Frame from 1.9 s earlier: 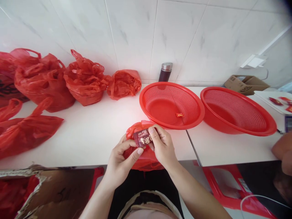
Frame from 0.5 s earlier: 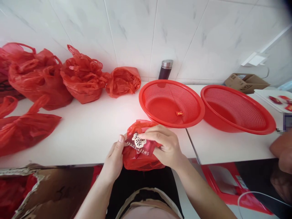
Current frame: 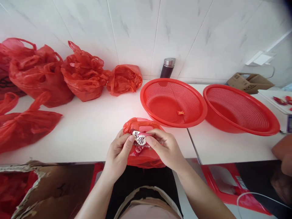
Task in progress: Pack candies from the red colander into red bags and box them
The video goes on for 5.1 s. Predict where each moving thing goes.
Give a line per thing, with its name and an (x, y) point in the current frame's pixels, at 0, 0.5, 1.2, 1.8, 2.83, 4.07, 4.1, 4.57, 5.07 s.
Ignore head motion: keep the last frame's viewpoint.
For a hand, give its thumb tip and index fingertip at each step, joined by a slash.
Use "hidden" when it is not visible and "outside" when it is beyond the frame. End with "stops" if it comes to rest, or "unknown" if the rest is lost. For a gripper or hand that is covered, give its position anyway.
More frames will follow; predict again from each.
red plastic bag: (143, 149) (145, 149) (143, 145) (143, 145) (140, 145) (139, 142) (140, 142) (140, 144) (145, 146)
dark red candy packet with white label: (141, 139) (145, 139) (141, 145) (140, 144) (143, 144) (145, 151) stops
small red and gold candy: (181, 113) (181, 113) (181, 113) (181, 113) (181, 113) hidden hidden (177, 107) (158, 124)
left hand: (133, 137)/(134, 150) (129, 137)/(139, 142) (135, 142)/(136, 144) (134, 138)/(137, 141) (124, 134)/(128, 131) (120, 136)/(120, 139) (119, 135)/(119, 139) (110, 133)/(118, 136) (125, 134)/(132, 135)
right hand: (150, 134)/(144, 136) (156, 132)/(155, 145) (148, 143)/(141, 140) (147, 141)/(139, 139) (154, 145)/(146, 139) (173, 98)/(167, 99) (174, 101)/(170, 102) (175, 112)/(174, 109) (160, 125)/(158, 124)

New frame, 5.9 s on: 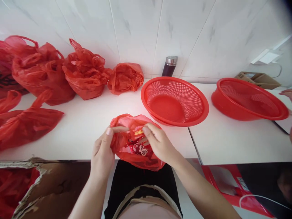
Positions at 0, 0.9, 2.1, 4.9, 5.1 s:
red plastic bag: (136, 143) (131, 141) (127, 139) (168, 196) (154, 172)
dark red candy packet with white label: (143, 150) (137, 137) (147, 133) hidden hidden
small red and gold candy: (139, 132) (129, 143) (129, 143) hidden hidden
right hand: (143, 129)/(139, 134) (139, 139)/(135, 130) (157, 144)/(149, 136) (151, 168)/(141, 152) (164, 147)/(163, 138)

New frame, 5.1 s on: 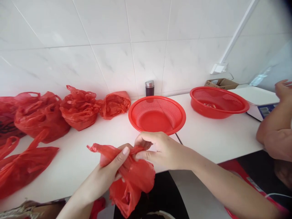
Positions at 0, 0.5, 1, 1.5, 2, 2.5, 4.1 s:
red plastic bag: (131, 176) (138, 169) (137, 167) (134, 163) (136, 162) (138, 158) (136, 151)
left hand: (131, 147)/(139, 155) (135, 167)/(139, 169) (129, 154)/(134, 145) (110, 161)/(113, 166) (121, 150)/(124, 152) (126, 146)/(127, 148) (129, 153)/(132, 151)
right hand: (136, 155)/(136, 149) (139, 145)/(130, 144) (140, 146)/(139, 147) (157, 145)/(154, 147) (151, 151)/(146, 147) (152, 149)/(146, 147) (157, 151)/(157, 144)

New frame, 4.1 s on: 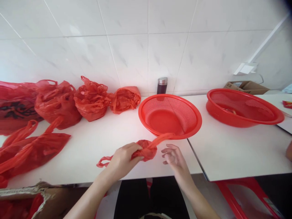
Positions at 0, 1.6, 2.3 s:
red plastic bag: (144, 150) (37, 148) hidden
left hand: (137, 152)/(140, 150) (47, 140)/(40, 143) (132, 113)/(133, 110)
right hand: (167, 154)/(167, 146) (151, 162)/(152, 166) unknown

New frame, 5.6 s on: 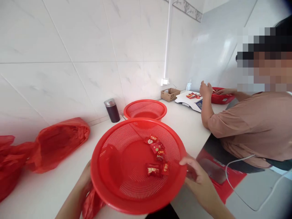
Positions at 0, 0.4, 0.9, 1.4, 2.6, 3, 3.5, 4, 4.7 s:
red plastic colander: (139, 165) (157, 131) (162, 129) stops
red plastic bag: hidden (100, 188) (114, 202) (114, 211) (121, 200) (121, 196) (114, 203) (129, 186) (116, 191)
right hand: (178, 173)/(181, 166) (167, 153)/(173, 144) (133, 186)/(131, 172) (143, 187)/(135, 181) (155, 198)/(158, 192) (121, 202)/(120, 204) (140, 199)/(132, 177) (124, 194)/(124, 189) (127, 189)/(118, 178)

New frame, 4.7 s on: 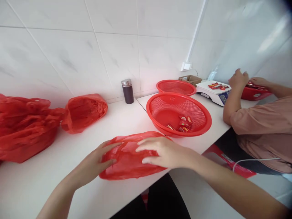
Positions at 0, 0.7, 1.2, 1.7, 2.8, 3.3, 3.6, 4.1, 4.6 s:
red plastic bag: (135, 156) (138, 150) (142, 154) (135, 153) (138, 152) (137, 152) (137, 152) (138, 152) (132, 150)
handful of red wrapped candies: (185, 122) (185, 125) (160, 112) (133, 149) (139, 151) stops
handful of red and gold wrapped candies: (177, 128) (177, 128) (177, 128) (177, 128) (169, 124) (169, 118) (165, 123) (158, 110) (132, 142)
left hand: (114, 157)/(122, 141) (116, 146)/(118, 135) (120, 151)/(120, 136) (118, 151)/(116, 134) (119, 149)/(117, 134) (118, 150)/(116, 134) (118, 151)/(116, 134) (119, 151)/(116, 134) (114, 152)/(113, 134)
right hand: (146, 156)/(137, 146) (183, 130)/(179, 124) (156, 119)/(156, 116) (139, 147)/(133, 149) (171, 131)/(168, 128) (170, 122)/(168, 121) (163, 121)/(164, 127) (156, 120)/(155, 114) (140, 148)/(133, 144)

